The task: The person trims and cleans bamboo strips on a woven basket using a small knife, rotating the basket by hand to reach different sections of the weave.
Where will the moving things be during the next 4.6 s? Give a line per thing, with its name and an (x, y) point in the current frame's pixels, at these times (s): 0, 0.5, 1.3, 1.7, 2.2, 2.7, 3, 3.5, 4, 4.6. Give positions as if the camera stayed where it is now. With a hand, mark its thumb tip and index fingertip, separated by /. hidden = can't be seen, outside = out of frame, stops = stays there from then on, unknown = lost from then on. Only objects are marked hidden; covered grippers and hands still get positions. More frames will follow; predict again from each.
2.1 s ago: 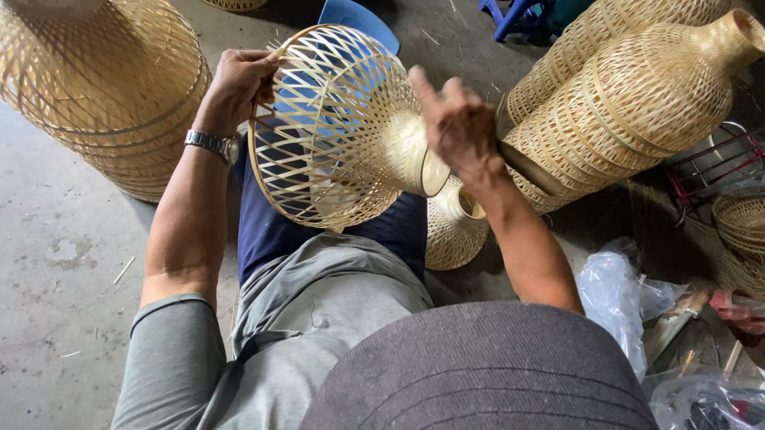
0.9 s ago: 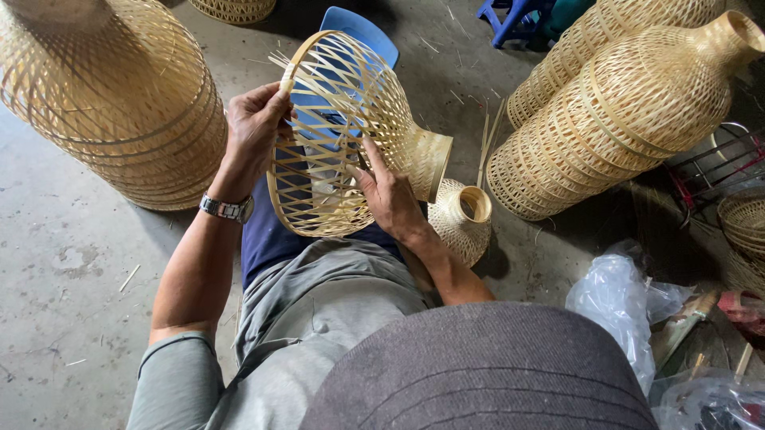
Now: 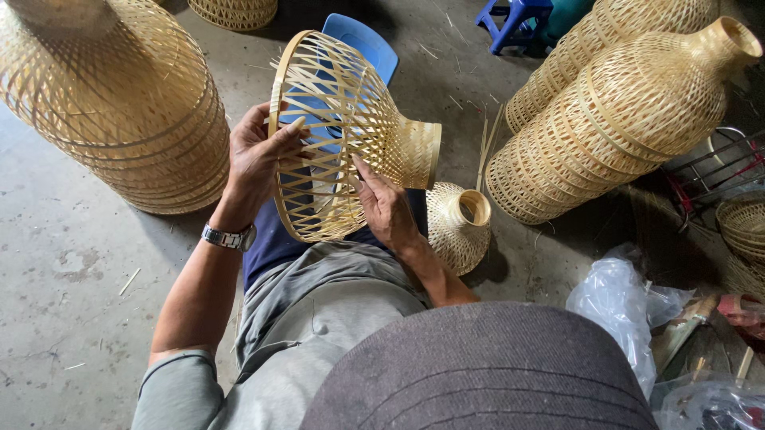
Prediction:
open-weave bamboo basket: (347, 137) (344, 136) (330, 109) (326, 105) (322, 107) (321, 105) (321, 107) (320, 111) (338, 117) (362, 131)
small knife with wooden handle: (372, 189) (367, 196) (361, 188) (361, 184) (360, 187) (368, 192) (383, 194) (409, 198) (438, 202) (452, 172)
left hand: (292, 124)/(291, 105) (288, 131)/(285, 114) (291, 153)/(271, 125) (293, 152)/(272, 127) (296, 155)/(273, 131) (300, 159)/(276, 135) (306, 158)/(281, 138) (297, 152)/(276, 132) (304, 150)/(296, 128) (323, 144)/(330, 125)
right hand: (356, 184)/(356, 155) (352, 196)/(351, 164) (347, 189)/(366, 146) (344, 184)/(363, 139) (347, 180)/(354, 145) (355, 185)/(360, 150) (340, 200)/(341, 162) (344, 233)/(332, 213) (371, 193)/(370, 145) (372, 174)/(328, 168)

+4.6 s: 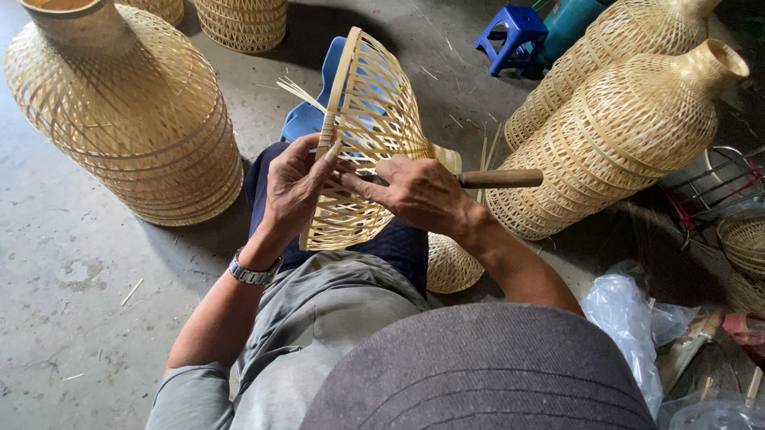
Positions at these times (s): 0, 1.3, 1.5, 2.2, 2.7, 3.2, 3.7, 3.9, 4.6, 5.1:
open-weave bamboo basket: (368, 141) (388, 182) (387, 183) (359, 154) (349, 143) (381, 144) (345, 82) (346, 75) (361, 118) (360, 131)
small knife with wooden handle: (454, 180) (453, 174) (468, 158) (460, 186) (455, 202) (485, 181) (473, 235) (471, 248) (468, 205) (466, 215)
left hand: (331, 152)/(338, 136) (357, 182)/(366, 175) (351, 182)/(363, 161) (292, 157)/(305, 147) (266, 152)/(276, 144) (282, 157)/(298, 153) (294, 136)/(298, 129) (276, 120)/(276, 114) (261, 148)/(273, 126) (268, 152)/(279, 141)
right hand: (377, 182)/(336, 175) (376, 161)/(345, 143) (386, 133)/(372, 104) (488, 154)/(511, 149) (428, 195)/(430, 191) (457, 169)/(465, 175) (474, 242)/(473, 227) (449, 216)/(456, 216) (441, 171)/(456, 191) (436, 182)/(439, 182)

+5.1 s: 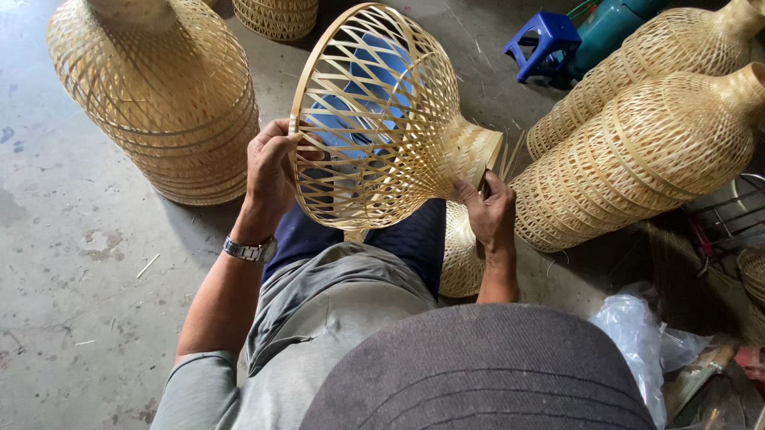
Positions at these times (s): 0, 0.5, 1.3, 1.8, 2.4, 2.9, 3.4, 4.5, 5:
open-weave bamboo basket: (385, 122) (384, 135) (393, 147) (402, 150) (403, 150) (401, 149) (400, 152) stops
small knife with wooden handle: (483, 215) (479, 221) (492, 204) (496, 200) (501, 201) (498, 206) (498, 210) (493, 222) (496, 221)
left hand: (292, 135)/(303, 125) (293, 136)/(305, 133) (302, 139)/(319, 124) (313, 154)/(327, 139) (321, 172)/(327, 144) (316, 180)/(318, 144) (315, 179)/(321, 158) (315, 163)/(319, 156) (316, 179)/(320, 158)
right hand: (456, 179)/(458, 180) (454, 184)/(453, 185) (463, 183)/(465, 190) (470, 175)/(475, 178) (473, 180)/(481, 193) (471, 183)/(475, 193) (472, 192)/(481, 213) (467, 202)/(477, 221) (473, 204)/(492, 229)

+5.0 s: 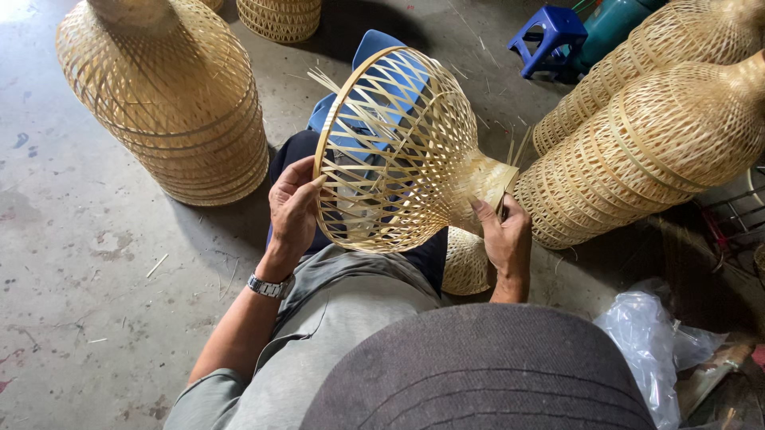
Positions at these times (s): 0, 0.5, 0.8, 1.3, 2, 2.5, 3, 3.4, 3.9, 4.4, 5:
open-weave bamboo basket: (406, 153) (402, 153) (402, 153) (399, 153) (400, 154) (400, 155) (399, 156) (399, 156) (399, 155) (406, 144) (410, 134)
small knife with wooden handle: (500, 219) (500, 219) (500, 219) (495, 218) (497, 219) (497, 219) (495, 220) (498, 220) (493, 218) (493, 209) (498, 187)
left hand: (317, 179)/(321, 159) (310, 186)/(318, 166) (313, 185)/(317, 167) (308, 177)/(312, 167) (312, 187)/(317, 162) (312, 188)/(316, 160) (305, 188)/(309, 166) (305, 187)/(311, 168) (312, 163)/(311, 156) (316, 152)/(319, 143) (309, 151)/(322, 153)
right hand: (475, 201)/(495, 227) (474, 202)/(474, 198) (472, 201)/(474, 195) (468, 204)/(469, 201) (470, 203)/(471, 202) (468, 201)/(471, 199) (469, 203)/(473, 210) (469, 201)/(471, 206) (465, 200)/(475, 217) (467, 192)/(477, 204) (472, 165)/(489, 177)

